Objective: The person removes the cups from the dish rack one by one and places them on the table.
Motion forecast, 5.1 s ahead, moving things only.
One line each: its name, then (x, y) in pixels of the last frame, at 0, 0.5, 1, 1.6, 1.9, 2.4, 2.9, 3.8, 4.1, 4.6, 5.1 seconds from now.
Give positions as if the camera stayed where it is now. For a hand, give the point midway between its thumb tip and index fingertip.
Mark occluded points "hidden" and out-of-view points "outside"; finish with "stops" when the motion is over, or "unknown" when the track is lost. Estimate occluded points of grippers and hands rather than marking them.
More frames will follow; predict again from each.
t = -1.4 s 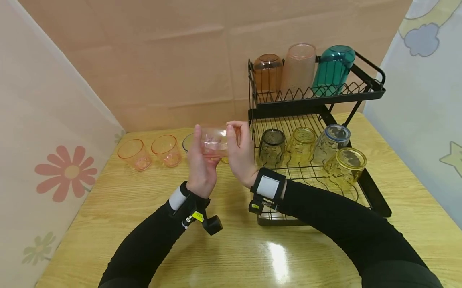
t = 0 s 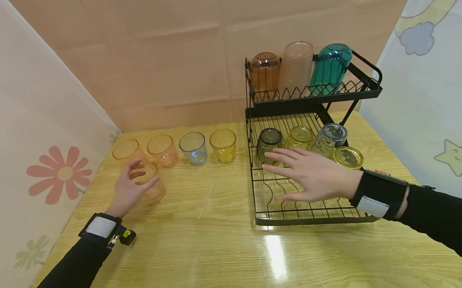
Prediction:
pink translucent cup: (149, 182) (135, 180) (133, 179) (130, 178) stops
yellow translucent cup: (345, 162) (345, 162) (345, 162) (345, 162) (345, 162) (345, 162) (336, 166) (329, 150) (325, 151) (280, 151) (260, 144)
left hand: (148, 170) (131, 172) (128, 166) (161, 147) (192, 147) (231, 149) unknown
right hand: (277, 184) (307, 165) (327, 150) (338, 149) (338, 151) (335, 161) (332, 162) (329, 146) (321, 141) (288, 133) (275, 123)

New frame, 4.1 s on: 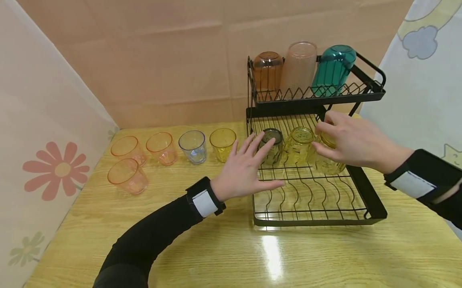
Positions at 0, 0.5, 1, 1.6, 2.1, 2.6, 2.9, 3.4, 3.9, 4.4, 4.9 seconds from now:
yellow translucent cup: (328, 153) (282, 152) (261, 144) (248, 146) (239, 152) (206, 174) (182, 174) (165, 171) (162, 173) stops
left hand: (283, 160) (263, 140) (240, 134) (241, 132) (231, 138) (205, 158) (185, 161) (173, 162) (168, 163) (167, 162) (172, 145)
right hand: (323, 142) (290, 134) (277, 123) (266, 130) (253, 142) (263, 167) (270, 164) (281, 151) (284, 142) (282, 134) (271, 132)

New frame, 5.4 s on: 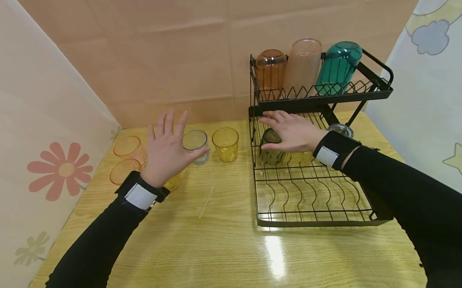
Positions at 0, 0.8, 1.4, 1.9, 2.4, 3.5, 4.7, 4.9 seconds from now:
dark gray translucent cup: (272, 146) (272, 148) (275, 140) (279, 140) (287, 147) (277, 141) (209, 167) (204, 169)
right hand: (265, 132) (264, 135) (268, 121) (281, 119) (304, 124) (295, 128) (286, 182) (293, 180)

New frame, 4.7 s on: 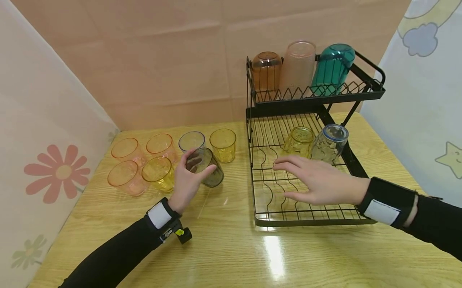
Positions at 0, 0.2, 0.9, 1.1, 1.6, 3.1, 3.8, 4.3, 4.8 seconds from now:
dark gray translucent cup: (207, 167) (203, 169) (198, 170) stops
yellow translucent cup: (298, 143) (298, 143) (298, 143) (298, 143) (298, 143) (298, 143) (299, 148) (300, 142) (310, 136)
left hand: (207, 157) (205, 160) (202, 163) (202, 163) (199, 160) (266, 145) (286, 155) (293, 149) (297, 135)
right hand: (283, 182) (290, 180) (312, 168) (314, 166) (332, 156) (297, 135) (289, 139) (295, 132) (309, 120)

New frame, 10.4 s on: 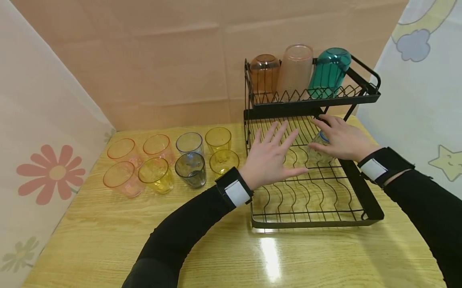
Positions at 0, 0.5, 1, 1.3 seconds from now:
left hand: (308, 149) (318, 149) (327, 145) (327, 141)
right hand: (317, 133) (318, 137) (321, 134) (324, 126)

